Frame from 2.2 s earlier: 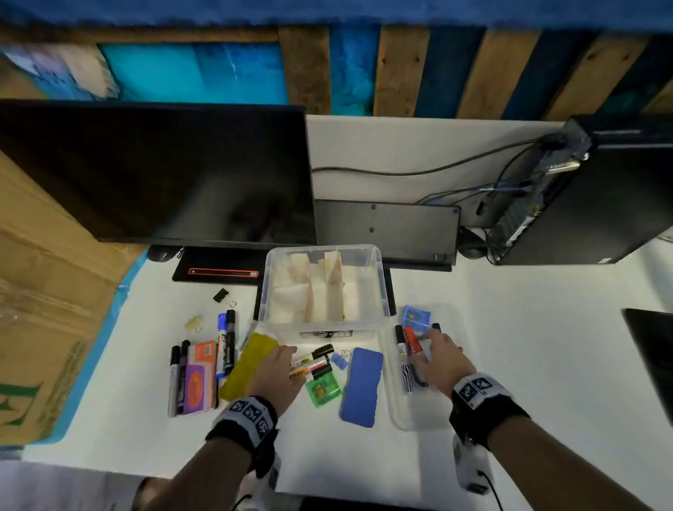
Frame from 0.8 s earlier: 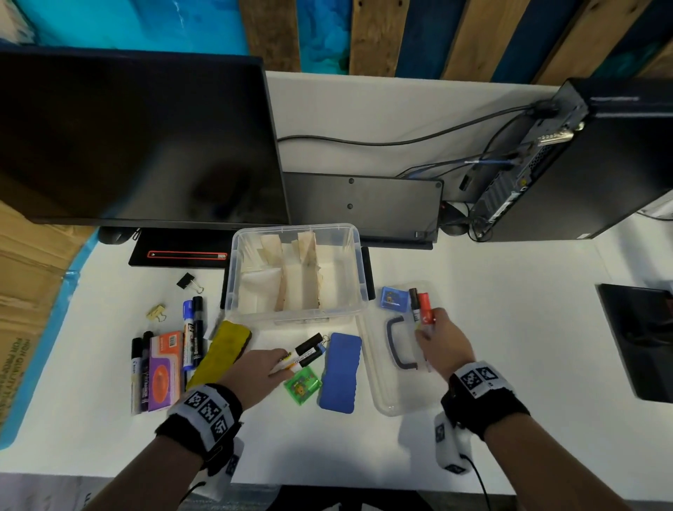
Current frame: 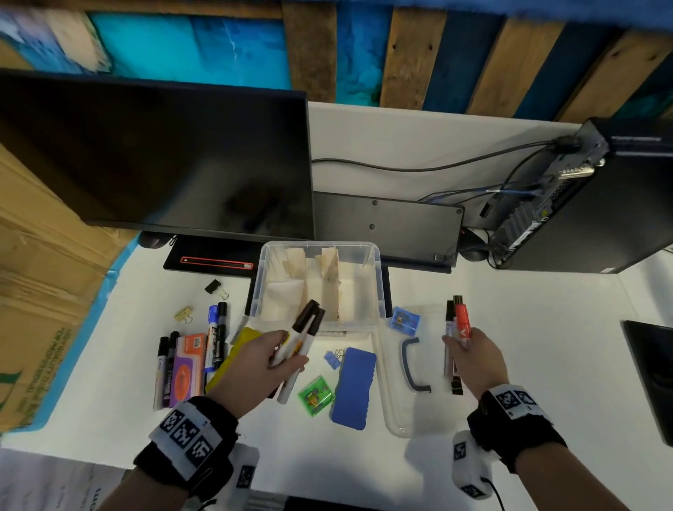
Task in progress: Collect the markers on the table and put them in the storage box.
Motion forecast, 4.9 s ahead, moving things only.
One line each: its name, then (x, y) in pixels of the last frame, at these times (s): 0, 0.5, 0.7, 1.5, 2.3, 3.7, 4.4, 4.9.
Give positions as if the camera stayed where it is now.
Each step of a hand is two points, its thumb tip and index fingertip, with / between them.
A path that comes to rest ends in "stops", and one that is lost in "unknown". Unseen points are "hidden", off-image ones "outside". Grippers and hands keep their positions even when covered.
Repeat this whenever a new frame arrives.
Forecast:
bunch of black-capped white markers: (299, 343) (277, 290) (278, 290) (324, 292) (311, 303) (311, 303) (311, 303) hidden
bunch of red and black markers: (457, 331) (326, 274) (316, 286) hidden hidden hidden hidden hidden
pair of black and white markers: (165, 370) (165, 370) (165, 370) (165, 370) (165, 370) (155, 360) (164, 337) (250, 308)
bunch of blue and black markers: (216, 336) (216, 336) (216, 336) (216, 336) (216, 336) (243, 297) (204, 301) (323, 281)
left hand: (306, 356)/(295, 358) (289, 290)/(286, 294) (290, 288)/(287, 295) (330, 285)/(327, 291) (164, 366)/(143, 365) (155, 351)/(154, 354) (161, 326)/(163, 320) (250, 296)/(254, 288)
right hand: (446, 336)/(456, 345) (313, 277)/(322, 282) (314, 269)/(323, 275) (345, 277)/(350, 283) (185, 352)/(207, 319) (227, 300)/(251, 292) (191, 300)/(197, 298) (311, 275)/(323, 276)

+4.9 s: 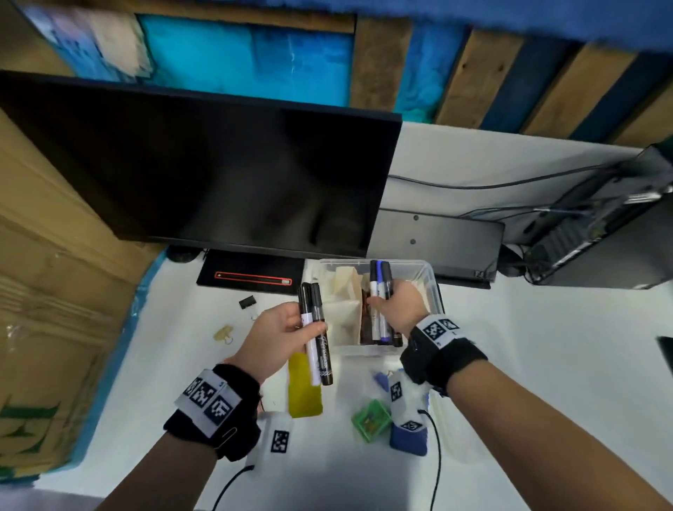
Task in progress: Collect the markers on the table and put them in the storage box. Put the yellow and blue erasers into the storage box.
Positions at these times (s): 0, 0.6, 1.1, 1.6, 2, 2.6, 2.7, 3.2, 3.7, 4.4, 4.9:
pair of black and white markers: (317, 333) (312, 338) (362, 318) (383, 323) (389, 316) stops
bunch of blue and black markers: (381, 301) (375, 311) (378, 319) stops
yellow whiteboard eraser: (305, 385) (305, 385) (305, 385) (305, 385) (305, 385) (308, 379) (312, 382) (286, 343) (365, 309) (384, 301) (380, 290)
blue whiteboard eraser: (408, 427) (408, 427) (408, 427) (408, 427) (408, 427) (408, 410) (409, 417) (463, 340) (421, 303) (424, 310) (415, 321)
left hand: (324, 323)/(325, 314) (321, 330)/(321, 318) (376, 308)/(372, 305) (401, 292)/(376, 275) (294, 341)/(280, 330) (324, 385)/(293, 370) (324, 386)/(300, 376) (285, 338)/(271, 324) (355, 307)/(356, 293) (373, 301)/(367, 286) (369, 292)/(362, 279)
right hand: (369, 296)/(378, 296) (372, 314)/(378, 303) (418, 281)/(414, 281) (428, 303)/(431, 315) (415, 369)/(438, 385) (394, 400)/(422, 382) (395, 407)/(418, 388) (447, 324)/(463, 296) (418, 286)/(428, 269) (434, 281)/(426, 274) (404, 309)/(401, 301)

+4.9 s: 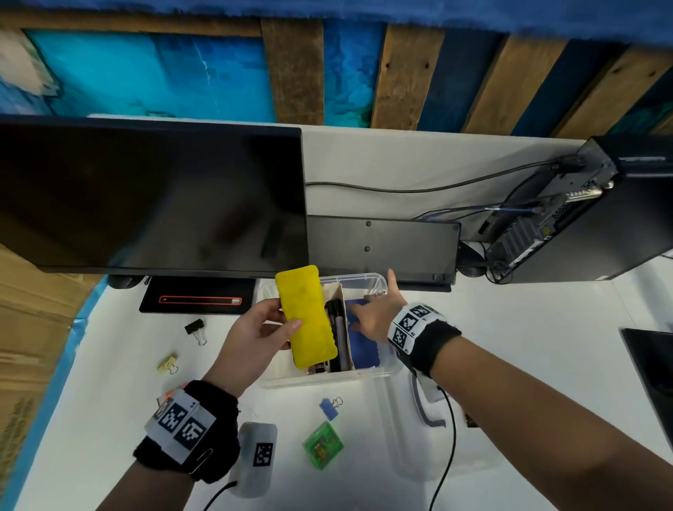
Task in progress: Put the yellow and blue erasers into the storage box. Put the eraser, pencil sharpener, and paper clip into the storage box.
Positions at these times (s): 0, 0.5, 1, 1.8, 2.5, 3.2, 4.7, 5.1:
yellow whiteboard eraser: (306, 316) (351, 304) (365, 323) (347, 334) (347, 334) hidden hidden hidden
blue whiteboard eraser: (363, 337) (368, 360) (368, 360) hidden hidden hidden hidden hidden
orange and purple eraser box: (168, 398) (168, 398) (168, 398) (184, 426) (317, 343) (360, 331) stops
green pencil sharpener: (323, 445) (323, 445) (323, 445) (323, 445) (323, 445) (323, 445) (274, 346) (284, 362)
blue pencil sharpener: (414, 357) (414, 357) (414, 357) (414, 357) (414, 357) (414, 357) (299, 333) (302, 357)
left hand: (297, 318)/(294, 302) (337, 307)/(340, 292) (305, 337)/(309, 323) (212, 426)/(170, 426) (284, 380)/(274, 344) (327, 432)/(323, 414) (283, 370)/(271, 337) (236, 349)/(230, 339)
right hand: (353, 325)/(354, 314) (364, 310)/(366, 291) (372, 317)/(380, 300) (311, 364)/(315, 339) (329, 324)/(346, 296) (388, 301)/(386, 287) (288, 357)/(286, 325) (294, 392)/(307, 383)

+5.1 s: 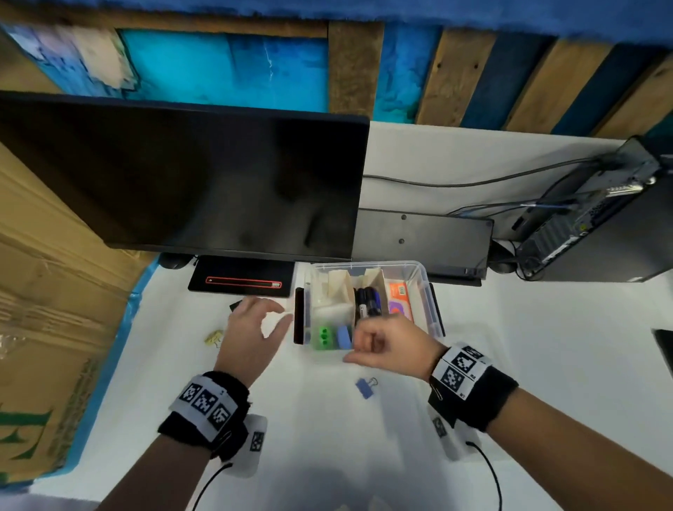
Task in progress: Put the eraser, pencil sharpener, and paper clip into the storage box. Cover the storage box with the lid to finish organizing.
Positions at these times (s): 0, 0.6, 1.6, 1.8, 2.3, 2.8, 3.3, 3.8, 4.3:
yellow binder clip: (213, 338) hidden (246, 317) (248, 320) (249, 347) (272, 285) hidden hidden hidden
black binder clip: (234, 306) (234, 306) (242, 305) (244, 310) (260, 300) (281, 287) (308, 295) (332, 302) (332, 302)
black binder clip: hidden (503, 406) (503, 406) (503, 407) (483, 360) (354, 281) hidden hidden hidden
blue binder clip: (365, 388) (363, 388) hidden hidden (494, 358) (364, 278) hidden hidden hidden
clear box lid with handle: (472, 393) (472, 393) (472, 393) (472, 393) (472, 393) (472, 393) (472, 393) (472, 393) (480, 408)
left hand: (289, 320)/(283, 312) (227, 356)/(228, 331) (250, 323)/(240, 296) (251, 327)/(245, 306) (252, 353)/(250, 349) (293, 296)/(284, 283) (331, 272)/(325, 260) (474, 390)/(442, 398) (470, 411)/(447, 404)
right hand: (345, 359)/(357, 353) (358, 408)/(358, 375) (491, 406)/(496, 377) (499, 422)/(500, 392) (479, 370)/(486, 357) (349, 291)/(345, 274) (341, 295)/(332, 263) (473, 339)/(499, 321) (479, 402)/(520, 380)

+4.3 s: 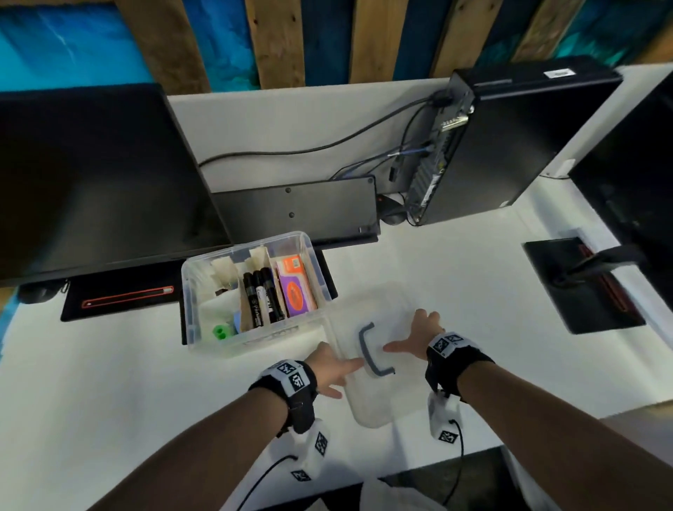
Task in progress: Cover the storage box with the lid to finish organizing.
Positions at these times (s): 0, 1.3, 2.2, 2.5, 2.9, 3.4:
clear box lid with handle: (381, 353) (236, 256) (255, 287) stops
left hand: (367, 359)/(350, 358) (232, 315)/(228, 278) (204, 327)/(182, 291) (208, 332)/(171, 309) (204, 306)/(191, 304) (202, 302)/(190, 292)
right hand: (382, 347)/(418, 318) (293, 235)/(287, 226) (303, 270)/(310, 251) (304, 272)/(314, 245) (303, 272)/(319, 255) (307, 266)/(322, 252)

